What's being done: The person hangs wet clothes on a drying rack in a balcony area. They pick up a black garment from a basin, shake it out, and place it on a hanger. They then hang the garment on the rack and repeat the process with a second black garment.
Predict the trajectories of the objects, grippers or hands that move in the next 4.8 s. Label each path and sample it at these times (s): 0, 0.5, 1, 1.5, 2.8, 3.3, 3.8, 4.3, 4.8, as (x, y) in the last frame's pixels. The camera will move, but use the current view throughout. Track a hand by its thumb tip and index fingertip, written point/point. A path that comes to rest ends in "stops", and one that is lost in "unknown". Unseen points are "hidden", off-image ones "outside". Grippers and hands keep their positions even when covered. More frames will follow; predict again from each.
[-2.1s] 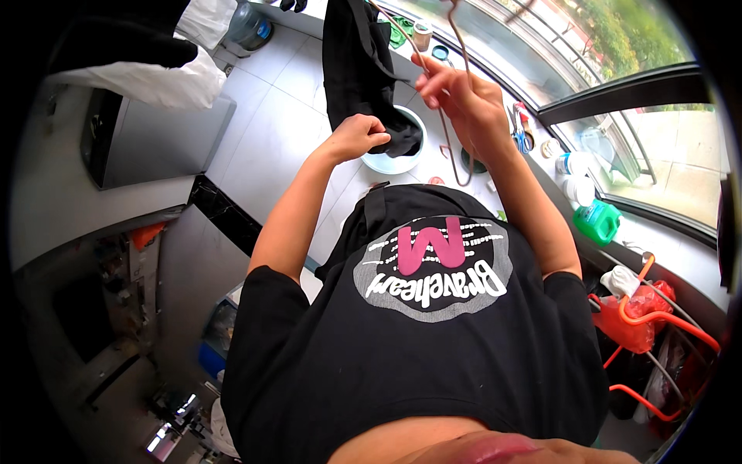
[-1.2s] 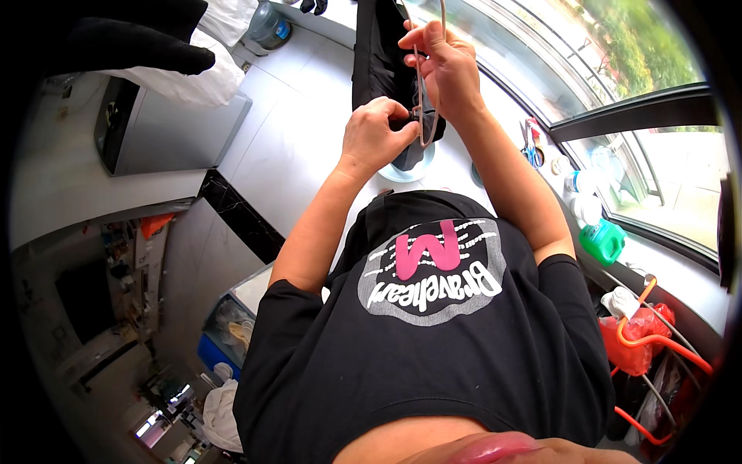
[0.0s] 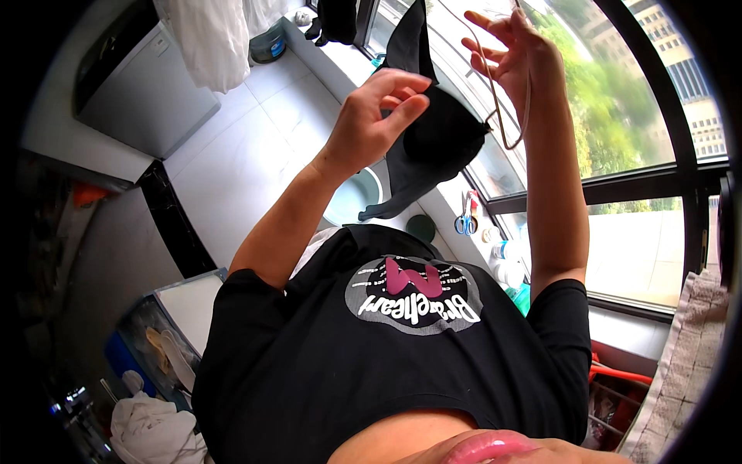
black trousers: (429, 133) (429, 113) (450, 100) (490, 76) (563, 120) (576, 178) (611, 178) (700, 188) hidden
wire clip hanger: (504, 64) (511, 24) outside hidden hidden hidden hidden hidden hidden
left hand: (420, 101)/(423, 83) (511, 87)/(509, 77) outside unknown
right hand: (512, 14)/(491, 26) (507, 10)/(488, 18) (571, 26)/(600, 9) (626, 1)/outside unknown

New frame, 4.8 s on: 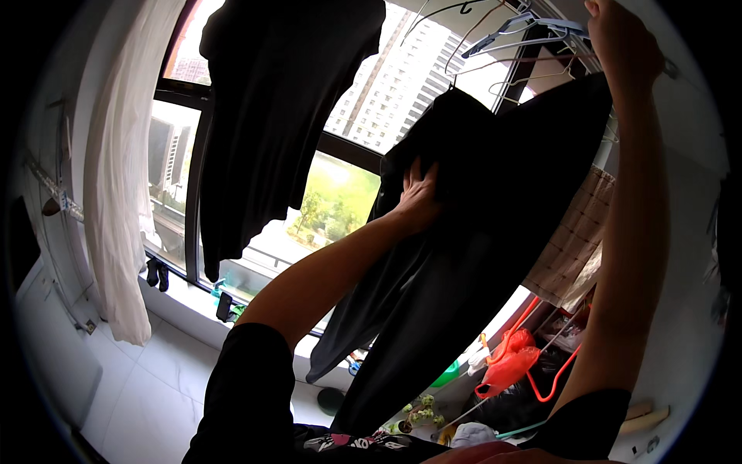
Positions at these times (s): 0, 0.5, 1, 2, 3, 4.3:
black trousers: (475, 220) (487, 208) (485, 210) (429, 225) (382, 297) (408, 217)
wire clip hanger: (527, 35) (538, 30) (542, 32) (475, 69) (451, 115) (506, 26)
left hand: (457, 207)/(435, 160) (460, 159)/(441, 122) (458, 150)/(440, 111) (389, 200)/(391, 181) (492, 92)/(468, 120) (534, 59)/(510, 66)
right hand: (598, 8)/(608, 13) (604, 7)/(612, 12) (599, 9)/(607, 11) (537, 45)/(548, 52) (507, 125)/(510, 132) (540, 50)/(528, 26)

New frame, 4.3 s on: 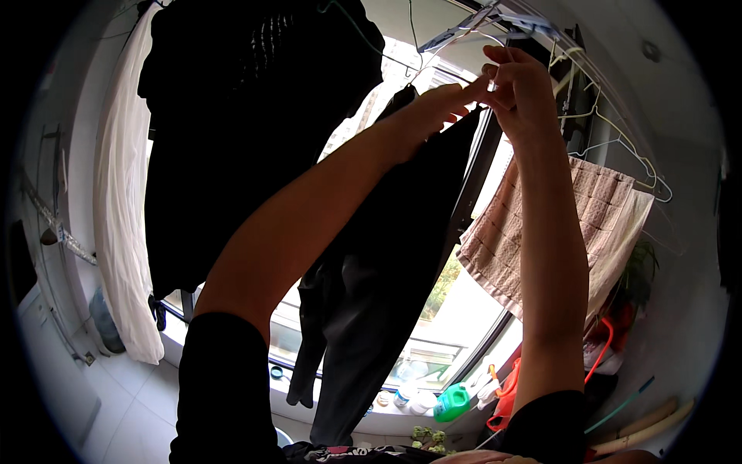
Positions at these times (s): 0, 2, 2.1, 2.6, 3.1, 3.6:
black trousers: (383, 249) (415, 325) (409, 332) (359, 385) (401, 391) (401, 391)
left hand: (486, 84)/(472, 94) (391, 343)/(379, 310) (384, 337)/(371, 311) (354, 325)/(345, 320) (321, 380)/(305, 363) (276, 463)/(268, 462)

